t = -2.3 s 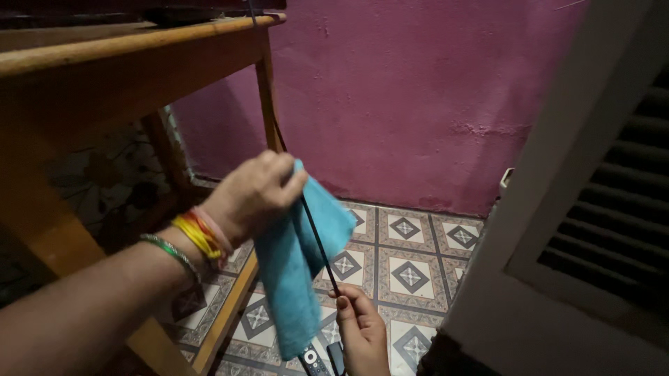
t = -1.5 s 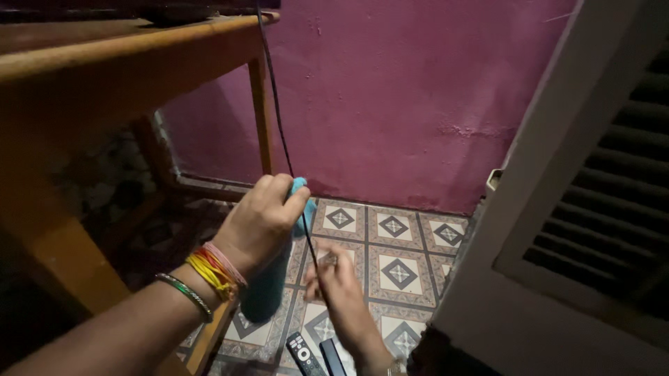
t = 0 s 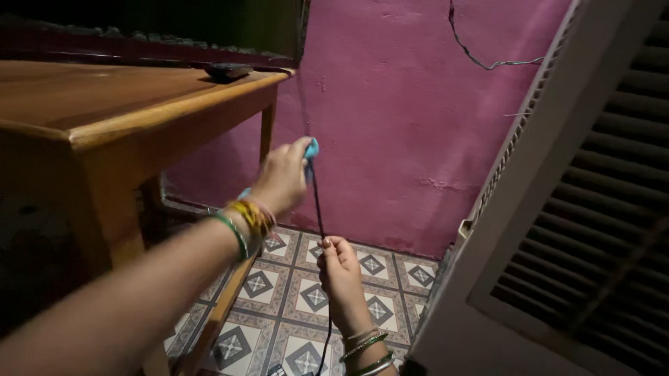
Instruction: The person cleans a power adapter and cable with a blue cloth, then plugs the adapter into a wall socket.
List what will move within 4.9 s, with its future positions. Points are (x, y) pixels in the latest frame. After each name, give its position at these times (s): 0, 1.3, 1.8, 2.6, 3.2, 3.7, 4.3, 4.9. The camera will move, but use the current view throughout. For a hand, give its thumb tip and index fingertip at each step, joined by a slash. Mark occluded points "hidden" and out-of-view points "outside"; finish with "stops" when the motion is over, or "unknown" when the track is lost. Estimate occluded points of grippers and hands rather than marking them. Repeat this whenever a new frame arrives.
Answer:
blue cloth: (309, 153) (316, 288) (311, 284) (315, 369) (310, 293) (304, 232) (318, 305) (320, 313)
black power cable with plug: (318, 209) (320, 198) (319, 194) (332, 243) (322, 258) (309, 274) (310, 230) (331, 263)
left hand: (304, 161)/(309, 144) (319, 219)/(326, 223) (326, 221)/(326, 227) (291, 375)/(295, 362) (301, 281)/(308, 274) (303, 212)/(297, 204) (319, 277)/(306, 261) (317, 274)/(303, 264)
right hand: (327, 243)/(319, 247) (332, 238)/(325, 245) (329, 238)/(317, 239) (335, 259)/(325, 262) (325, 284)/(315, 284) (315, 289)/(307, 295) (325, 299)/(309, 302) (344, 302)/(326, 289)

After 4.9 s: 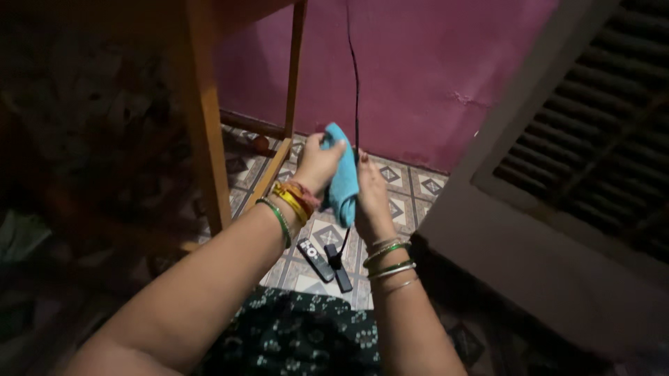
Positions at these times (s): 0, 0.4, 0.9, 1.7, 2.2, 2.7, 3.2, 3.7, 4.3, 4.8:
blue cloth: (343, 175) (360, 185) (363, 167) (371, 150) (352, 118) (350, 107) (367, 92) (392, 40) (359, 40) outside
black power cable with plug: (356, 131) (361, 112) (361, 102) (350, 212) (335, 205) (344, 191) (374, 177) outside (339, 8) outside
left hand: (343, 139)/(331, 136) (364, 153)/(354, 136) (368, 145)/(356, 145) (378, 124)/(362, 128) (358, 81)/(345, 88) (361, 72)/(333, 63) (353, 42)/(367, 63) outside (365, 36)/(358, 16) outside
right hand: (366, 157)/(350, 153) (358, 174)/(353, 164) (375, 163)/(362, 157) (398, 145)/(381, 133) (357, 128)/(346, 120) (379, 111)/(348, 109) (380, 86)/(364, 84) (372, 58)/(361, 57) (354, 8)/(349, 10) (355, 45)/(356, 47)

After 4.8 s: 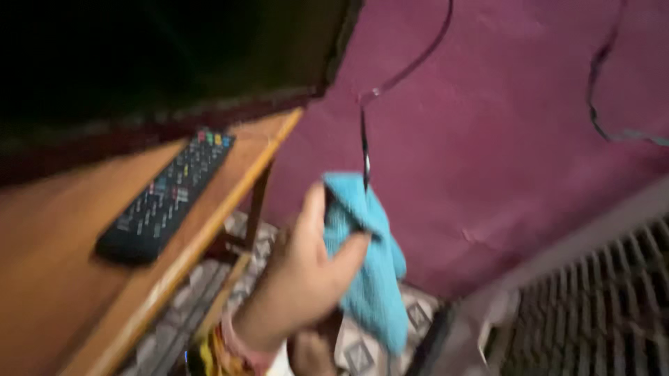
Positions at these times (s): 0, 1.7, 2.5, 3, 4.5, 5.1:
blue cloth: (368, 256) outside outside outside hidden hidden
black power cable with plug: (365, 151) outside (304, 343) (314, 342) (198, 263) hidden
left hand: (374, 230)/(361, 197) outside/(321, 329) outside outside unknown
right hand: (325, 257)/(329, 247) (279, 348)/(277, 331) outside outside outside unknown

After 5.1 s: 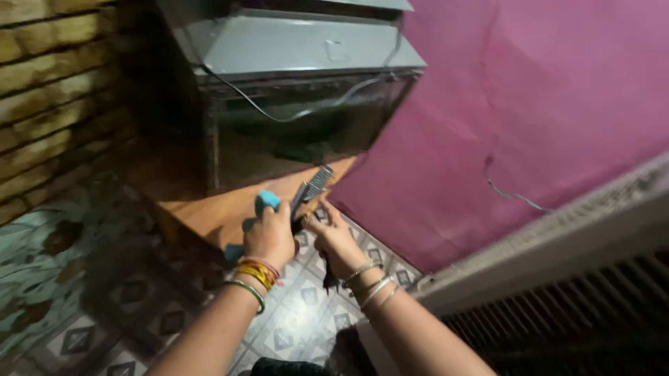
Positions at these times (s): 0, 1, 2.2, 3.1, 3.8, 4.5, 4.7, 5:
blue cloth: (259, 209) (233, 227) (229, 225) (376, 216) (425, 225) (396, 194) (383, 145) (454, 117)
black power cable with plug: (329, 274) (388, 175) (387, 156) (409, 175) (406, 184) (447, 141) (468, 91) (428, 74)
black remote with white ring button: (297, 225) (275, 190) (270, 191) (270, 191) (270, 191) (270, 191) hidden hidden
slim black remote: (298, 198) (296, 216) (304, 181) (304, 181) (304, 181) (304, 181) hidden hidden
left hand: (291, 232)/(287, 206) (272, 226)/(270, 212) (257, 236)/(237, 231) (378, 201)/(365, 193) (410, 222)/(421, 206) (363, 164)/(365, 160) (377, 133)/(382, 131) (454, 100)/(452, 96)
right hand: (311, 222)/(312, 208) (311, 220)/(322, 230) (346, 207)/(344, 220) (378, 212)/(374, 200) (428, 199)/(404, 196) (455, 122)/(437, 121) (473, 116)/(462, 114) (439, 129)/(431, 132)

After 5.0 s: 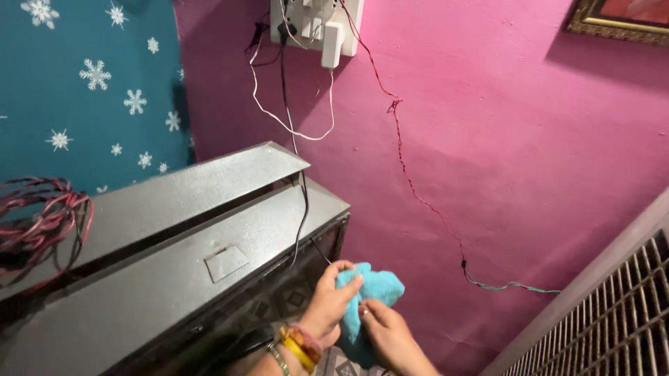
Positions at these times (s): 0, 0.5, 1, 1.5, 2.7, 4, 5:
blue cloth: (368, 292) (365, 276) (342, 281) (386, 284) (148, 179) (178, 202) (147, 156)
black power cable with plug: (324, 256) (354, 258) (368, 246) (346, 185) (279, 198) (224, 126) (234, 127)
left hand: (359, 276)/(357, 268) (348, 239)/(352, 240) (329, 247)/(335, 247) (397, 266)/(386, 270) (229, 130)/(229, 121) (199, 135)/(202, 131) (203, 132)/(204, 135)
right hand: (361, 308)/(354, 312) (368, 277)/(364, 287) (387, 253)/(379, 260) (377, 201)/(358, 194) (233, 128)/(232, 130) (238, 156)/(244, 133) (260, 143)/(262, 129)

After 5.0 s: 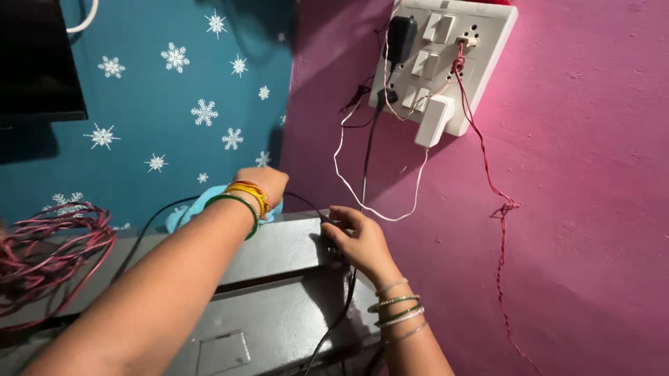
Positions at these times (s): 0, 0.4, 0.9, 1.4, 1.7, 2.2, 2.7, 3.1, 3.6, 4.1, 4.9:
blue cloth: (204, 209) (270, 196) (255, 206) (189, 231) (191, 239) (191, 240) (200, 237) (200, 234) (203, 237) (336, 205) (381, 204)
black power cable with plug: (301, 198) (313, 177) (302, 211) (215, 193) stops
white power adapter with cord: (434, 121) (434, 121) (434, 121) (434, 121) (438, 115) (439, 116) (441, 111) (440, 108) (443, 113) (425, 111) (423, 127)
left hand: (268, 194)/(269, 196) (278, 166)/(281, 168) (319, 161)/(304, 147) (319, 235)/(299, 207) (324, 235)/(297, 212) (326, 234)/(294, 217) (328, 231)/(297, 214) (327, 231)/(296, 215) (328, 233)/(298, 217) (408, 123)/(383, 125) (430, 133)/(406, 123)
right hand: (324, 226)/(332, 207) (326, 228)/(335, 202) (326, 220)/(336, 203) (400, 129)/(448, 126) (418, 127)/(450, 126) (421, 127)/(454, 125) (427, 120)/(456, 118) (426, 118)/(456, 115) (428, 122)/(453, 122) (432, 143)/(440, 138) (459, 126)/(455, 138)

